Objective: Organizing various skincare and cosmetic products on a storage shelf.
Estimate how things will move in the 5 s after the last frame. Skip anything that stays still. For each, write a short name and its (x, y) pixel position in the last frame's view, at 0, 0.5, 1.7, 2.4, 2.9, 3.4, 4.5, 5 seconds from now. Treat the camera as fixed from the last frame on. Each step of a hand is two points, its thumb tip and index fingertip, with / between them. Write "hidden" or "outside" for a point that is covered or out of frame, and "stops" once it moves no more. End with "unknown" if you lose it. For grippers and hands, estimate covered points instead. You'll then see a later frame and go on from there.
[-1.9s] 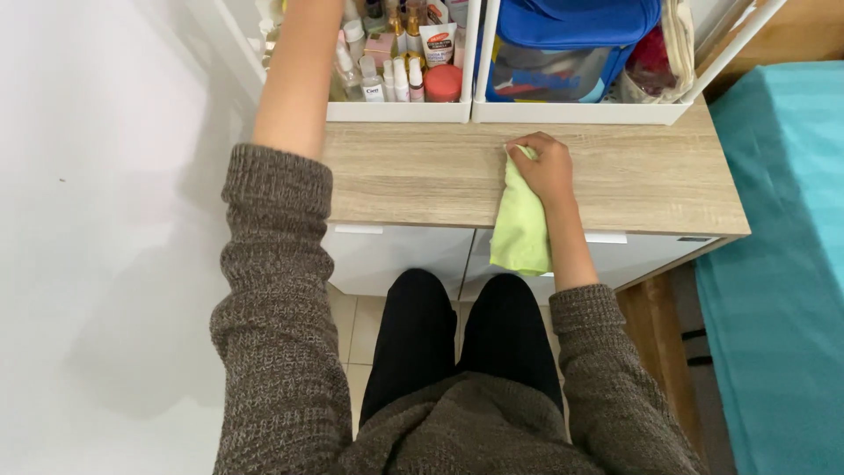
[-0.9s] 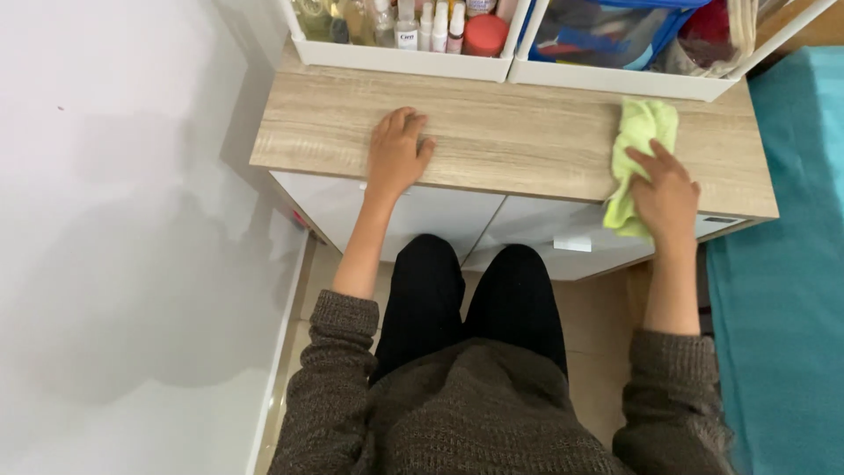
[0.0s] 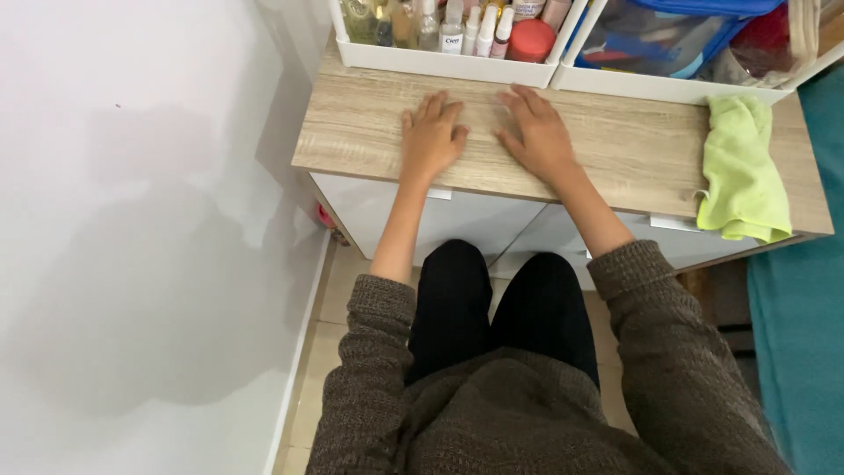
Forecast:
dark red spray bottle with white cap: (502, 34) (499, 24) (545, 65) stops
white spray bottle with pink label: (487, 32) (487, 32) (480, 30) (584, 52) (566, 71) (562, 66) stops
small white spray bottle: (471, 32) (471, 32) (471, 32) (471, 32) (471, 32) (471, 32) (571, 85) (580, 75)
right hand: (497, 132)/(501, 92) (500, 26)/outside (473, 54)/outside (582, 50)/(612, 21) (571, 68)/(593, 34) (502, 64)/(511, 25) (574, 75)/(590, 56) (586, 76)/(613, 50)

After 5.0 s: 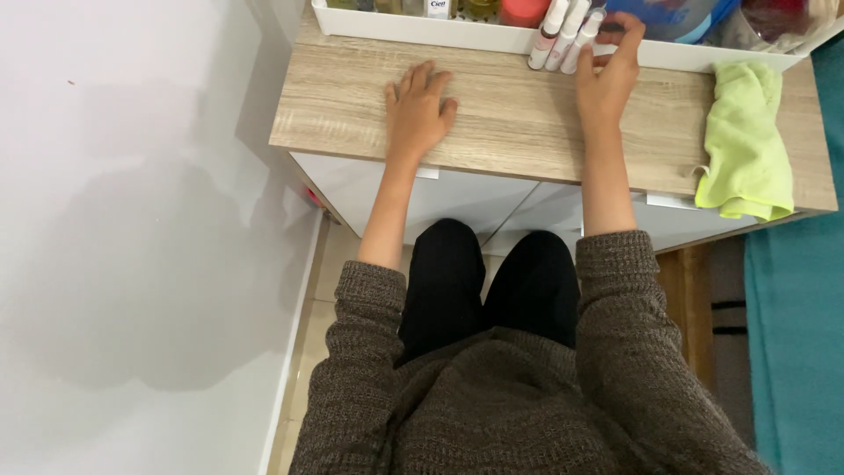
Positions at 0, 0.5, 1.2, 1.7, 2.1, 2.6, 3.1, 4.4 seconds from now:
small clear Cien bottle: (438, 7) (438, 7) (477, 3) (518, 35) stops
tall pump bottle of yellowish liquid: outside outside outside outside outside outside outside (590, 76)
clear spray bottle with white top: outside outside outside outside outside outside outside (614, 86)
left hand: (452, 103)/(446, 75) (448, 103)/(442, 76) (450, 100)/(443, 72) (447, 102)/(440, 73) (447, 101)/(441, 76) (447, 103)/(441, 76) (425, 52)/(386, 2) (522, 99)/(508, 62)
right hand: (588, 44)/(618, 13) (455, 30)/outside (472, 18)/outside (515, 46)/(530, 1) (500, 64)/(496, 40) (475, 87)/(473, 75) (496, 134)/(495, 120) (592, 100)/(629, 77)

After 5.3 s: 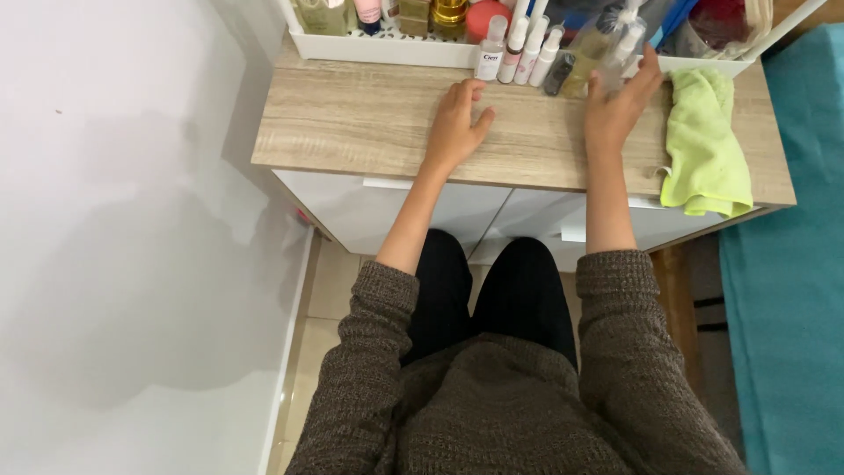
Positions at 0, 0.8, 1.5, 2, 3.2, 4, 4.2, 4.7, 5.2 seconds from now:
small pink box: hidden outside (453, 75) (475, 76) stops
small pink box: outside outside outside outside (470, 52) (462, 62) (462, 62) (474, 51) (482, 55)
left hand: (491, 112)/(481, 86) (423, 10)/outside (451, 91)/(441, 67) (432, 23)/outside (462, 89)/(470, 45) (448, 44)/(433, 4) (446, 43)/(434, 11) (470, 70)/(454, 25) (428, 33)/outside
right hand: (595, 78)/(643, 47) (530, 104)/(536, 99) (528, 109)/(533, 103) stops

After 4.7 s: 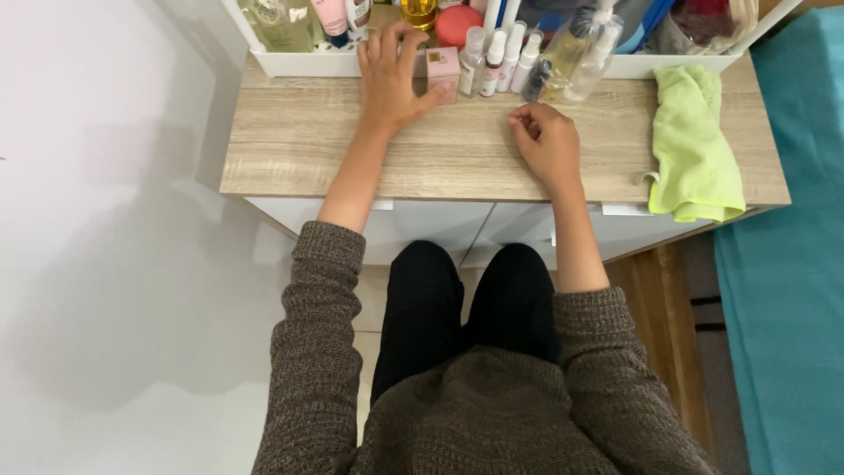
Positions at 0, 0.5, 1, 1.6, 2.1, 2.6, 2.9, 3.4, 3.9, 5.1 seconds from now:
gold box: (385, 18) (383, 21) (376, 23) (369, 16) (444, 45) (445, 49) stops
jar with shiny gold lid: (419, 12) (419, 12) (419, 12) (419, 12) (419, 12) (419, 12) (419, 12) (416, 10) (387, 51) (477, 99)
left hand: (441, 82)/(421, 38) (398, 44)/(390, 9) (397, 46)/(384, 26) (393, 42)/(385, 17) (454, 93)/(461, 52) (442, 84)/(440, 43) (423, 50)/(411, 10) (419, 31)/outside (395, 69)/(377, 37) (425, 12)/outside

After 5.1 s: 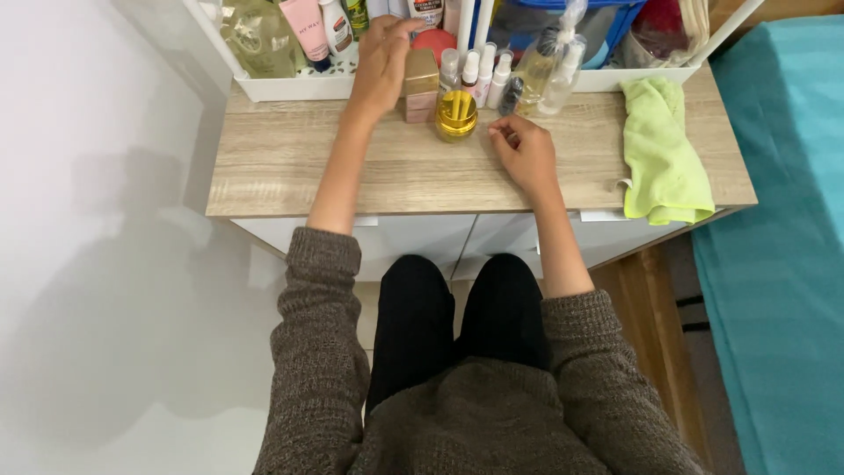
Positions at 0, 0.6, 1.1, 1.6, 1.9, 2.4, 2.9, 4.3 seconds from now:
jar with shiny gold lid: (456, 115) (456, 115) (456, 115) (456, 115) (458, 124) (488, 121) (530, 103) (566, 88)
clear jar with red lid: (434, 44) (405, 45) (389, 41) (360, 89) (402, 156) (436, 155) (499, 129) (541, 123)
left hand: (401, 37)/(413, 22) (375, 28)/(389, 46) (398, 46)/(376, 33) (379, 98)/(332, 70) (417, 167)/(374, 129) (451, 174)/(420, 133) (514, 148)/(486, 106) (499, 169)/(484, 131)
right hand: (492, 131)/(495, 128) (492, 128)/(495, 127) (494, 128)/(496, 128) (481, 146)/(490, 112) (466, 163)/(472, 116) (485, 140)/(506, 118) (532, 123)/(552, 92) (568, 114)/(613, 85)

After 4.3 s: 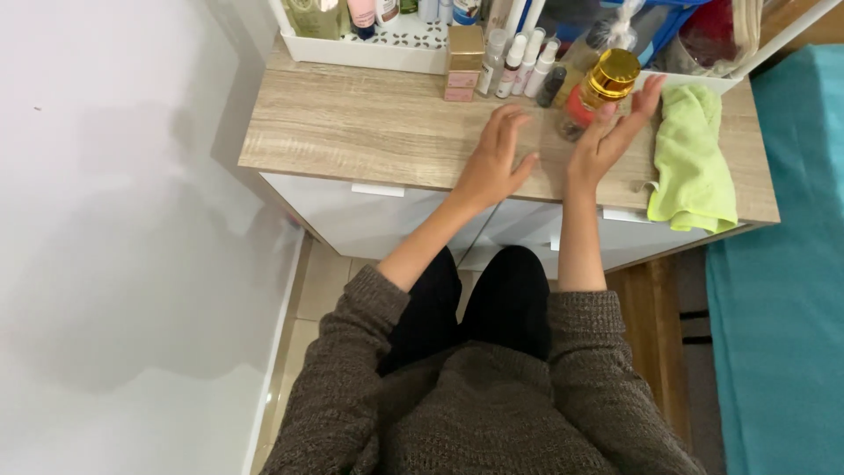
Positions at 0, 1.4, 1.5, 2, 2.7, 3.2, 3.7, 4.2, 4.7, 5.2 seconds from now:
pink tube with dark cap: (361, 15) (423, 45) (481, 71) (544, 85) (550, 87) stops
white Palmer's cream tube: (467, 9) (467, 9) (467, 9) (467, 9) (467, 9) (467, 9) outside outside (494, 59) (540, 55)
left hand: (530, 154)/(522, 114) (424, 67)/(423, 54) (473, 89)/(474, 75) (530, 97)/(541, 83) (534, 108)/(533, 73) outside (448, 0)/outside outside (475, 33)/(466, 36) (543, 49)/(530, 52)
right hand: (610, 105)/(659, 80) (513, 146)/(521, 147) (517, 145)/(523, 145) stops

